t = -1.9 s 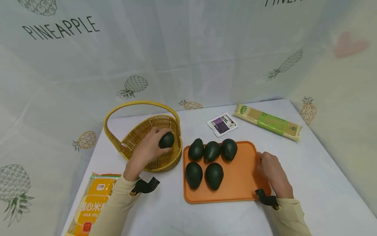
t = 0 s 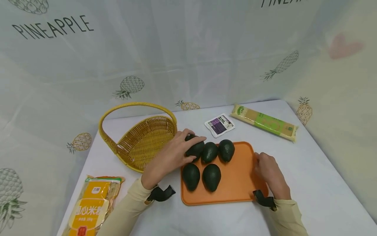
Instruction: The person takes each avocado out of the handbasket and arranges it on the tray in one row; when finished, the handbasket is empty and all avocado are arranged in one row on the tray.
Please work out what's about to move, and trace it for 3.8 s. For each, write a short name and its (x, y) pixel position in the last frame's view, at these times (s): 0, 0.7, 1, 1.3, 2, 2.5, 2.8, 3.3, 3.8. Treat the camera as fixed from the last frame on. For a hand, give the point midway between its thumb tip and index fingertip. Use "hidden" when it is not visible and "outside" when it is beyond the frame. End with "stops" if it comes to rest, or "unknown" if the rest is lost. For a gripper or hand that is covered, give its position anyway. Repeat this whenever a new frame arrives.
dark green avocado: (194, 146) (208, 150) (214, 151) (222, 154) (232, 160) (236, 167) (237, 171) (234, 174) (233, 176)
left hand: (202, 149) (216, 156) (221, 158) (226, 157) (240, 169) (242, 176) (242, 179) (241, 181) (239, 183)

